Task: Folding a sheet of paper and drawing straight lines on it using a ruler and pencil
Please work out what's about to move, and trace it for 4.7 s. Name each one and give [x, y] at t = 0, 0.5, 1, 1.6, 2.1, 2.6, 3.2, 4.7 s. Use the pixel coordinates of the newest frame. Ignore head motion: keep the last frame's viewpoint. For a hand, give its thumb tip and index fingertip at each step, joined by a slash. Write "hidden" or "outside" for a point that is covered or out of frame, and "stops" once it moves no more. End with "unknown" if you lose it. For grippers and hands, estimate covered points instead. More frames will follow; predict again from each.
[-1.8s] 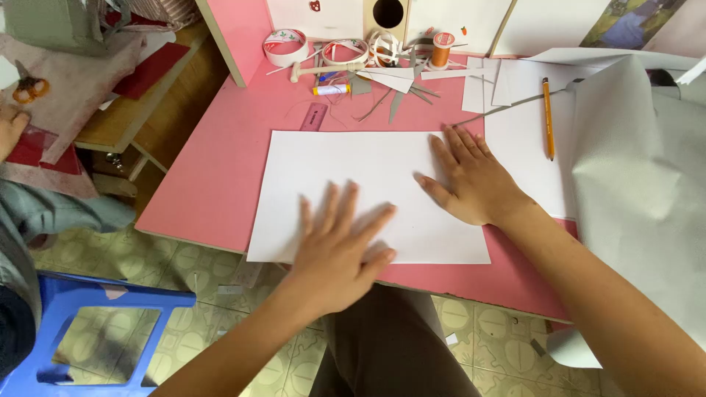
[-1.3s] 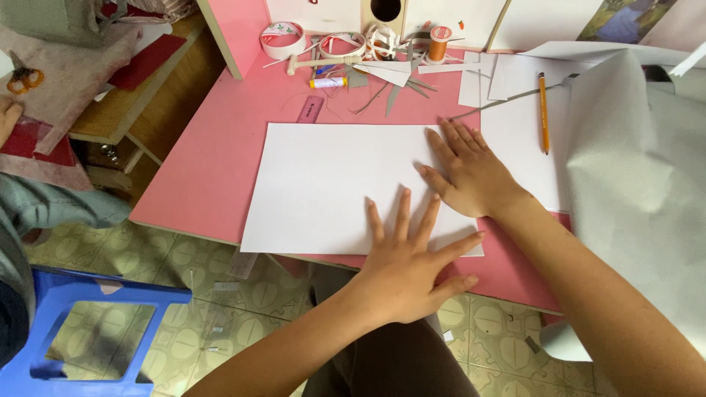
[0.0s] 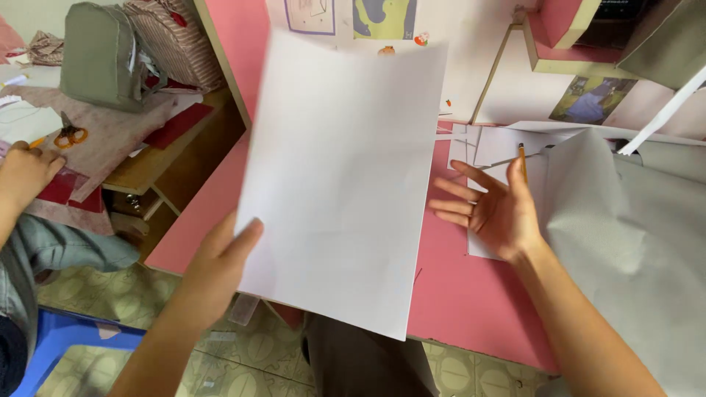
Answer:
white folded sheet of paper: [342, 182] [357, 223] [361, 226] [370, 241] [359, 240] [359, 231] [352, 232] [390, 235]
left hand: [258, 223]/[267, 201] [294, 252]/[294, 227] [291, 251]/[299, 238] [314, 263]/[301, 241] [427, 309]/[389, 228] [431, 283]/[397, 224] [410, 283]/[388, 250] [245, 295]/[227, 261]
right hand: [521, 156]/[451, 166] [433, 218]/[427, 203] [447, 213]/[439, 202] [428, 219]/[420, 205] [404, 238]/[419, 199] [423, 207]/[415, 201] [411, 224]/[402, 209] [376, 281]/[374, 230]

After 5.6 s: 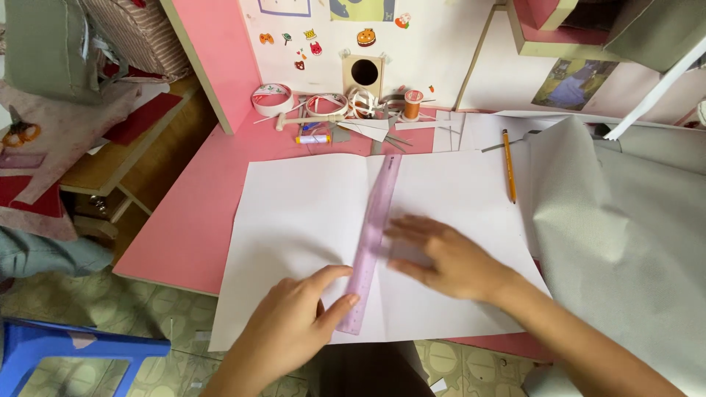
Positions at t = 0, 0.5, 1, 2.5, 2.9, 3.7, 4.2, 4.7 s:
white folded sheet of paper: [377, 245] [382, 238] [382, 238] [382, 238] [382, 238] [387, 244] [392, 259] [384, 250]
pink transparent ruler: [372, 239] [364, 225] [355, 230] [356, 193] [356, 193] [355, 212] [358, 232] [358, 237]
orange pencil: [509, 165] [508, 160] [494, 79] [420, 111] [420, 113] [521, 97] [503, 215] [413, 235]
left hand: [354, 301]/[351, 280] [370, 254]/[382, 201] [362, 218]/[354, 149] [364, 218]/[354, 152] [364, 217]/[354, 152] [361, 223]/[351, 154] [362, 217]/[352, 156] [361, 217]/[353, 156]
right hand: [391, 269]/[378, 236] [508, 180]/[527, 181] [489, 101]/[484, 128] [395, 124]/[386, 133] [390, 124]/[383, 132] [510, 98]/[505, 115] [471, 224]/[458, 216] [399, 232]/[394, 207]

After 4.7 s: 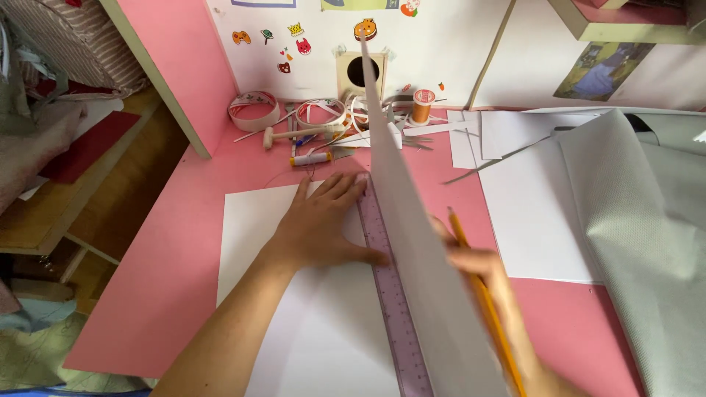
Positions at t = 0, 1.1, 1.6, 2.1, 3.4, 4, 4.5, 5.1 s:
pink transparent ruler: [388, 289] [388, 278] [381, 245] [379, 231] [380, 242] [385, 263] stops
orange pencil: [488, 303] [467, 151] [445, 152] [453, 149] [448, 163] [474, 204] [474, 201] [469, 199]
left hand: [391, 263]/[366, 182] [394, 265]/[366, 181] [390, 269]/[366, 174] [391, 267]/[364, 172] [388, 276]/[364, 174] stops
right hand: [463, 296]/[434, 249] [429, 113]/[407, 145] [390, 132]/[395, 155] [392, 133]/[405, 154] [378, 156]/[387, 159] [392, 226]/[424, 235] stops

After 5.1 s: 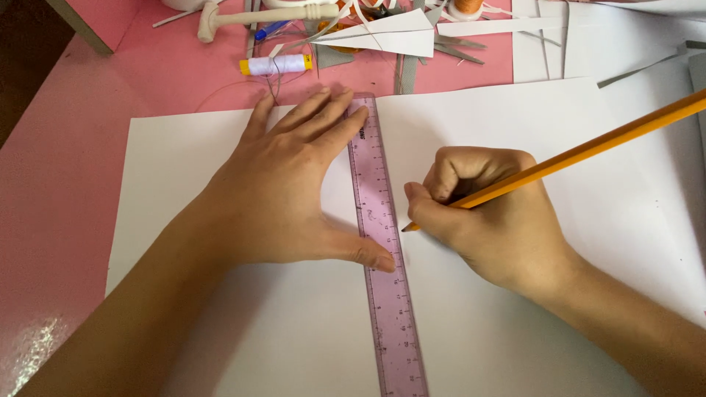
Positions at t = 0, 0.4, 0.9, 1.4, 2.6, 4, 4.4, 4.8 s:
white folded sheet of paper: [406, 256] [406, 256] [406, 256] [406, 256] [398, 258] [375, 210] stops
pink transparent ruler: [383, 254] [383, 254] [383, 254] [384, 256] [382, 290] outside outside outside
orange pencil: [557, 163] [557, 160] [559, 160] [561, 160] outside [651, 253] stops
left hand: [391, 274]/[361, 104] [389, 272]/[361, 103] [390, 274]/[361, 106] [390, 274]/[363, 107] [387, 244]/[370, 123] outside/[375, 260] outside/[370, 289] outside/[369, 269]
right hand: [408, 189]/[460, 214] [405, 194]/[454, 218] [405, 192]/[454, 217] [409, 190]/[457, 213] outside/[422, 384] [568, 151]/[488, 182] [552, 148]/[469, 191] [553, 153]/[464, 194]

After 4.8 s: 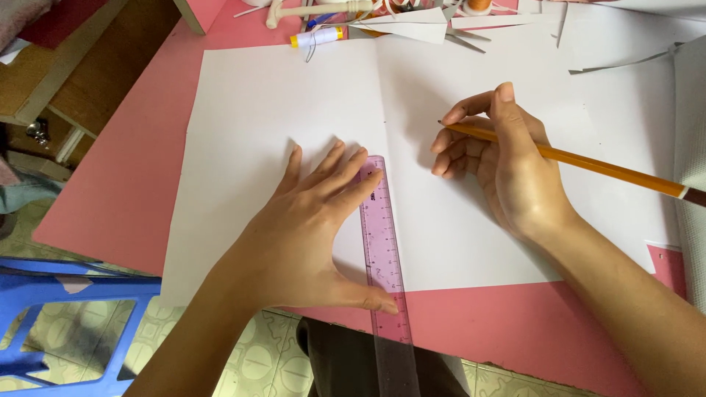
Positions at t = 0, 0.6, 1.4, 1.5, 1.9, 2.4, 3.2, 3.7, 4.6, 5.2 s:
orange pencil: [571, 159] [558, 158] [528, 177] [534, 164] [502, 54] [502, 63] [521, 122] [521, 121] [505, 115] [508, 116]
left hand: [395, 318]/[380, 174] [394, 319]/[382, 173] [395, 318]/[379, 166] [397, 316]/[379, 167] [396, 314]/[380, 165] [393, 315]/[381, 169] [397, 316]/[382, 165] [396, 315]/[381, 165] [396, 315]/[375, 157] [395, 315]/[375, 159]
right hand: [504, 84]/[452, 126] [501, 89]/[447, 129] [409, 161]/[416, 147] [414, 158]/[416, 138] [412, 103]/[417, 118] [422, 95]/[427, 113] [400, 122]/[434, 140] [401, 120]/[434, 141] [396, 129]/[431, 151] [400, 127]/[430, 151]

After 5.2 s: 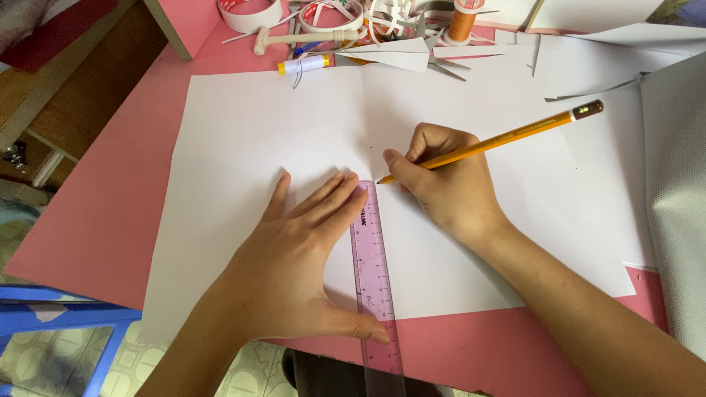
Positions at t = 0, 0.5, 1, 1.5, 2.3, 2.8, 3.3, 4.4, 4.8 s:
white folded sheet of paper: [377, 181] [377, 181] [377, 181] [377, 181] [380, 190] [409, 245] [385, 380] [349, 259] [382, 319]
pink transparent ruler: [377, 309] [377, 309] [378, 309] [377, 308] [296, 266] [373, 314] outside [581, 364] [405, 249]
orange pencil: [489, 144] [491, 142] [488, 144] [484, 145] [532, 342] outside outside outside [475, 356]
left hand: [386, 343]/[363, 186] [386, 344]/[362, 185] [387, 343]/[363, 185] [385, 340]/[363, 185] [238, 387]/[233, 264] outside unknown
right hand: [386, 154]/[416, 177] [388, 151]/[416, 176] [388, 154]/[416, 177] [386, 156]/[418, 178] [464, 294]/[437, 254] outside/[377, 372] outside outside [459, 315]/[404, 274]

